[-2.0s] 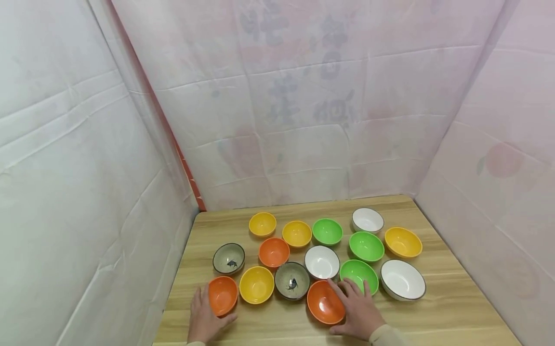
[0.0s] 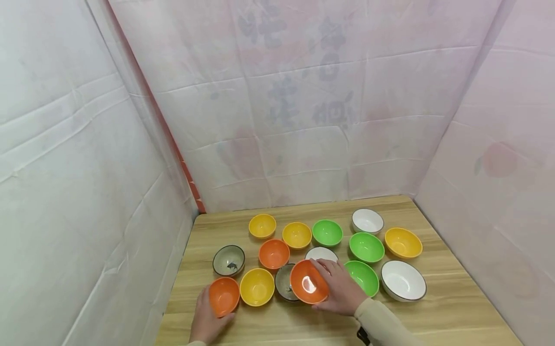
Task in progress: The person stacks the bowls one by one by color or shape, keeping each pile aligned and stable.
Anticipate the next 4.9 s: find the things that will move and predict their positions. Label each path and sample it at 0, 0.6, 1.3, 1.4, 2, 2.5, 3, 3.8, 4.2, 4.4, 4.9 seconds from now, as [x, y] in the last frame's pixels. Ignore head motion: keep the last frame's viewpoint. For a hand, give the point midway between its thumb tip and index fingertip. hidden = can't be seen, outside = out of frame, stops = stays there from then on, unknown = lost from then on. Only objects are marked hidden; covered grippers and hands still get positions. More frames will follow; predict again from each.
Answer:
orange bowl: [310, 282] [262, 271] [235, 286] [235, 287] [232, 287] [219, 286] [217, 287] [220, 290] stops
left hand: [228, 304] [222, 303] [224, 290] [222, 292] [221, 292] [203, 293] [201, 292] [206, 297] [215, 294] [228, 299] [230, 300]
right hand: [319, 288] [270, 277] [241, 294] [241, 294] [239, 294] [246, 293] [268, 271] [298, 262] stops

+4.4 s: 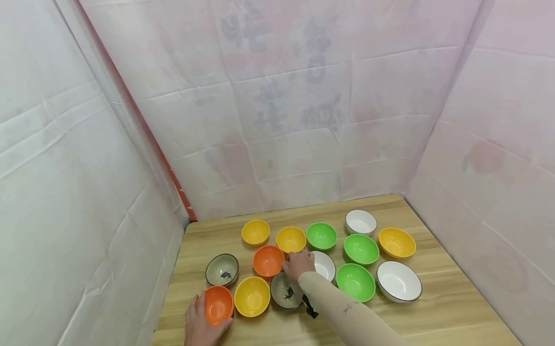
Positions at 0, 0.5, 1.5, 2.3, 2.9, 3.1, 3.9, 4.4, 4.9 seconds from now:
orange bowl: [269, 261] [268, 260] [269, 260] [272, 257] [262, 260] [257, 263] [245, 282] [244, 287] [240, 290]
left hand: [223, 310] [225, 311] [226, 310] [227, 304] [234, 291] [239, 287] [247, 288] [250, 292] [249, 294]
right hand: [294, 268] [291, 271] [294, 269] [298, 264] [288, 265] [284, 269] [271, 283] [268, 287] [265, 291]

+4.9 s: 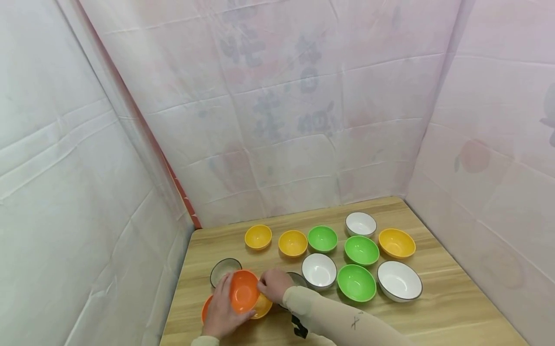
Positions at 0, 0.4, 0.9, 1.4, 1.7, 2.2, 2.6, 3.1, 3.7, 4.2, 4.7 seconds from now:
orange bowl: [243, 290] [229, 291] [221, 302] [220, 305] stops
yellow bowl: [262, 306] [262, 306] [262, 306] [262, 306] [262, 306] [262, 306] [262, 306] [262, 306] [254, 297] [255, 285] [263, 270]
left hand: [252, 295] [238, 296] [229, 307] [228, 310] [229, 311] [229, 313] [234, 306] [263, 325] [256, 320] [260, 306] [268, 288]
right hand: [267, 292] [272, 288] [282, 281] [283, 282] [285, 282] [288, 283] [295, 278] [301, 274] [305, 267] [312, 257] [315, 257]

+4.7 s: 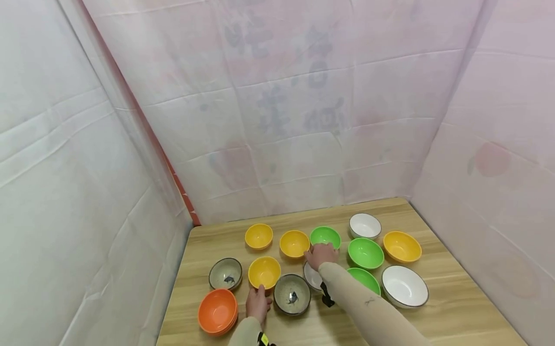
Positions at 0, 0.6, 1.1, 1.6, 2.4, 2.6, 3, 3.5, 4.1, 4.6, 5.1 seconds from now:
yellow bowl: [294, 244] [294, 243] [293, 244] [293, 247] [292, 248] [293, 247] [287, 249] [274, 258] [272, 260] stops
left hand: [268, 290] [272, 283] [272, 284] [273, 284] [272, 284] [270, 282] [268, 279] stops
right hand: [318, 259] [313, 260] [315, 260] [318, 260] [319, 259] [319, 258] [314, 259] [301, 260] [298, 260] stops

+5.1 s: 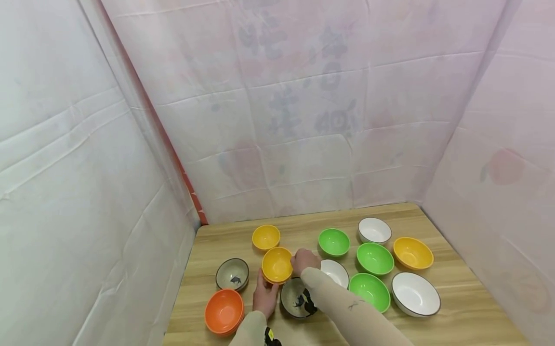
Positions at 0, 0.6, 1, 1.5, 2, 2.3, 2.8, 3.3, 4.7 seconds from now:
left hand: [276, 278] [278, 278] [279, 278] [279, 277] [270, 256] [264, 244] [271, 248] [267, 257] [252, 243]

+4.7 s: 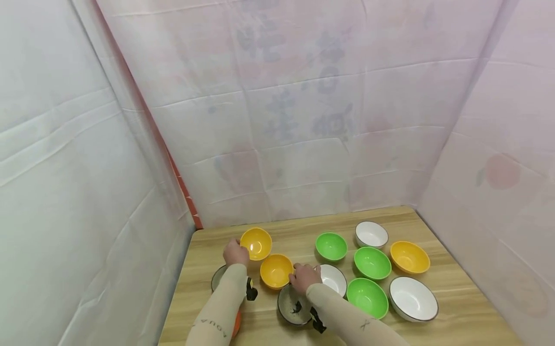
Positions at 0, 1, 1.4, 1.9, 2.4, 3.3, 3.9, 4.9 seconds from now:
yellow bowl: [256, 244] [271, 260] [276, 267] stops
left hand: [248, 248] [263, 263] [268, 268] [269, 270] [269, 270] [267, 268] [236, 262] [242, 278]
right hand: [300, 276] [302, 276] [304, 270] [302, 271] [302, 270] [302, 271] [303, 283] [310, 311]

